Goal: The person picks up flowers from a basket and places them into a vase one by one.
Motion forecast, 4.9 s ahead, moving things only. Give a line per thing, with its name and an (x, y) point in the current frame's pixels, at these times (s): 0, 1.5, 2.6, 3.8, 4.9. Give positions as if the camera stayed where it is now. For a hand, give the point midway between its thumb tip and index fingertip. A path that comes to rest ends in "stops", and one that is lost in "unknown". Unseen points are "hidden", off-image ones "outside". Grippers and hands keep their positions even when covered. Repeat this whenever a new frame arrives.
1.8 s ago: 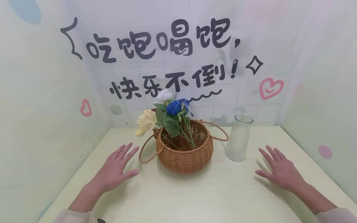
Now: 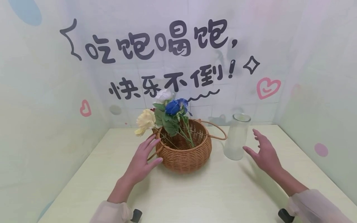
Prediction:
right hand: (244, 139) (238, 132) (238, 129) (237, 128) (240, 132)

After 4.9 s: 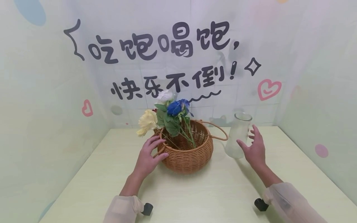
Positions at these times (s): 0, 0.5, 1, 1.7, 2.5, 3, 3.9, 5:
right hand: (241, 132) (242, 131) (230, 127) (208, 119) (194, 113) (190, 111) (184, 119) (180, 126)

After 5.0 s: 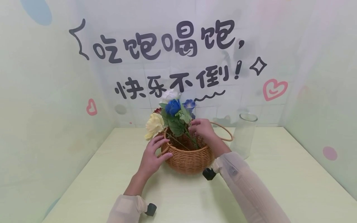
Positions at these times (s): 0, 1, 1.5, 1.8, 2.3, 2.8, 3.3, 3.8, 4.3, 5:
bright blue rose: (180, 115) (194, 103) (209, 94) (221, 85) (236, 75) (259, 66) (273, 63) (270, 70) (262, 86) (255, 96)
right hand: (184, 126) (191, 116) (204, 107) (214, 99) (228, 88) (248, 79) (260, 77) (260, 84) (253, 97) (249, 106)

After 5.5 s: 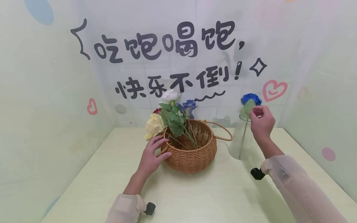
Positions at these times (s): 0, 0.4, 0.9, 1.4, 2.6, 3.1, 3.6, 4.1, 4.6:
right hand: (248, 109) (247, 109) (244, 106) (230, 108) (192, 116) (180, 117) (171, 122) (169, 133) (169, 139)

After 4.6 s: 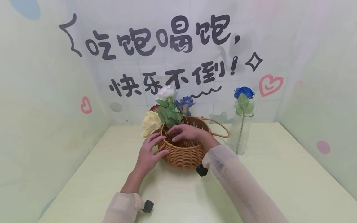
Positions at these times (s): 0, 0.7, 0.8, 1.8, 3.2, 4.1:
pale yellow flower: (156, 126) (157, 126) (157, 126) (170, 107) (224, 82) (268, 56)
right hand: (165, 137) (169, 135) (169, 135) (173, 121) (210, 100) (248, 73)

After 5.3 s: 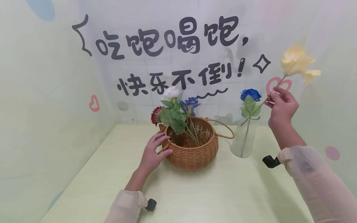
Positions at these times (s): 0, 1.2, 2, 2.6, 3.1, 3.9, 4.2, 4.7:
pale yellow flower: (286, 74) (269, 98) (265, 103) (265, 108) stops
right hand: (266, 88) (255, 108) (253, 109) (250, 113) (241, 114) (216, 114) (208, 113) (192, 115)

